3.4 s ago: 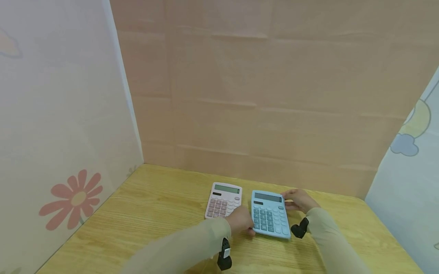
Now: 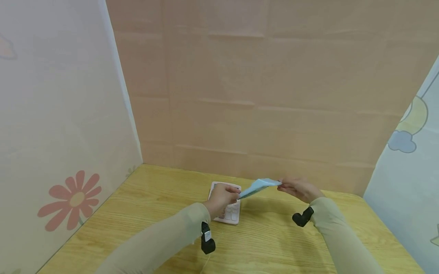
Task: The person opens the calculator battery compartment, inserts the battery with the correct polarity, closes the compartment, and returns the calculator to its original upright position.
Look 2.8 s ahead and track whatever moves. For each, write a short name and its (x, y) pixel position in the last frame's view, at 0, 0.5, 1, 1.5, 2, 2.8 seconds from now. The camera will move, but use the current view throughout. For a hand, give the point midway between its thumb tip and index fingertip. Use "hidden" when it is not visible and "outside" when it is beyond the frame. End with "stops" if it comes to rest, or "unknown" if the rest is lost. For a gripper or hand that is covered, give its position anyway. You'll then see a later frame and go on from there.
light blue calculator: hidden (255, 192) (255, 196) (255, 197) (257, 200) (263, 210)
light blue battery cover: hidden hidden (264, 193) (263, 193) (265, 196) (272, 207)

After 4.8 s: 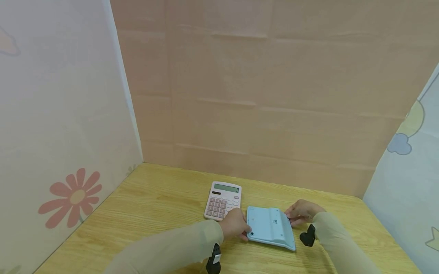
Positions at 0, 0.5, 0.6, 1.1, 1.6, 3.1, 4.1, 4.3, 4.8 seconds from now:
right hand: (292, 220) (293, 220) (293, 221) (293, 221) (293, 221) (293, 221) (282, 207) (279, 214) (279, 224)

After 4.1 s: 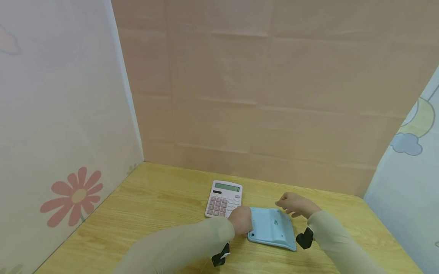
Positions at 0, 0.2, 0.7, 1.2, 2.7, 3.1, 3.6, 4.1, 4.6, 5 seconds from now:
light blue battery cover: (280, 224) (280, 224) hidden hidden (281, 222) (282, 222) (282, 220) (295, 201) (298, 206) (297, 212)
right hand: (283, 206) (280, 213) (280, 223) (281, 223) (285, 228) (285, 228) (287, 225) (299, 206) (302, 210) (302, 216)

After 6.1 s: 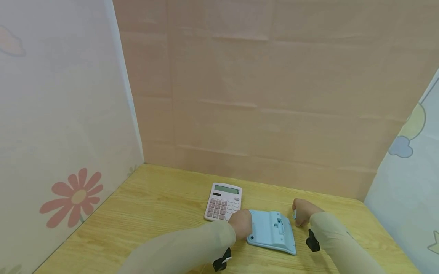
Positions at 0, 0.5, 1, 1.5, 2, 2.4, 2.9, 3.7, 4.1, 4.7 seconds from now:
green battery: (320, 231) (320, 231) (320, 231) (320, 231) (320, 231) (323, 233) (321, 234) (312, 227) (295, 221) (285, 223)
right hand: (301, 221) (301, 220) (301, 212) (320, 206) (326, 226) (323, 234) (323, 234) (312, 227) (296, 218) (287, 219)

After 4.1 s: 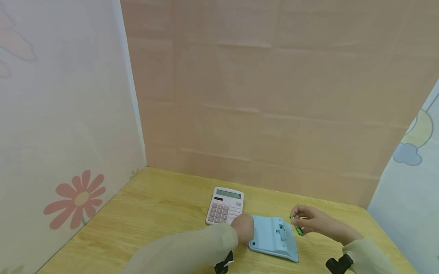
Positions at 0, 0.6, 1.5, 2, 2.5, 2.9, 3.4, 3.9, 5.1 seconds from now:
green battery: (297, 226) (288, 228) (286, 228) (283, 232) stops
right hand: (298, 223) (289, 225) (290, 224) (288, 229) (287, 230) (287, 230) (289, 227) (288, 230) (288, 232)

